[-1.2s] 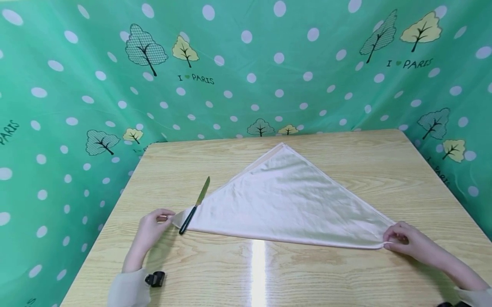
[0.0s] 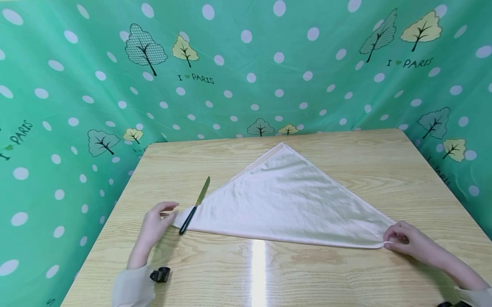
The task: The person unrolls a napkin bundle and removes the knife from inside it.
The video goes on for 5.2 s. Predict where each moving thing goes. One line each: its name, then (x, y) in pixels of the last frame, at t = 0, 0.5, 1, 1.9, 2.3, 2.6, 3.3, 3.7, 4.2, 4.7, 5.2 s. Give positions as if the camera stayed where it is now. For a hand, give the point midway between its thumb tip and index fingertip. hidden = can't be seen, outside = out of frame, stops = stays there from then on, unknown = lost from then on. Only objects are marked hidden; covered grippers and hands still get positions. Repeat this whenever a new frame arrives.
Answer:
black-handled knife: (198, 204) (198, 204) (197, 203) (195, 204) (194, 203) (195, 202) (199, 187) (205, 177) (210, 172) (212, 172) (214, 171)
left hand: (172, 209) (182, 211) (185, 214) (186, 215) (185, 213) (186, 211) (191, 196) (198, 186) (204, 179) (207, 178) (209, 177)

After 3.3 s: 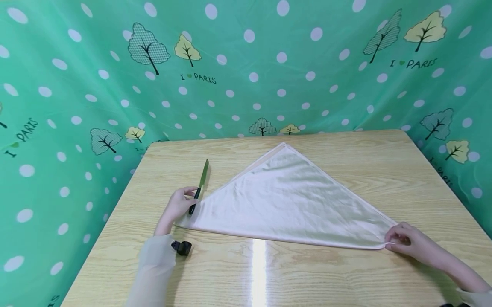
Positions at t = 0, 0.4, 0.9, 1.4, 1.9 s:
black-handled knife: (201, 186) (207, 176) (211, 171) (214, 171) (216, 170)
left hand: (193, 195) (200, 185) (205, 178) (208, 178) (210, 177)

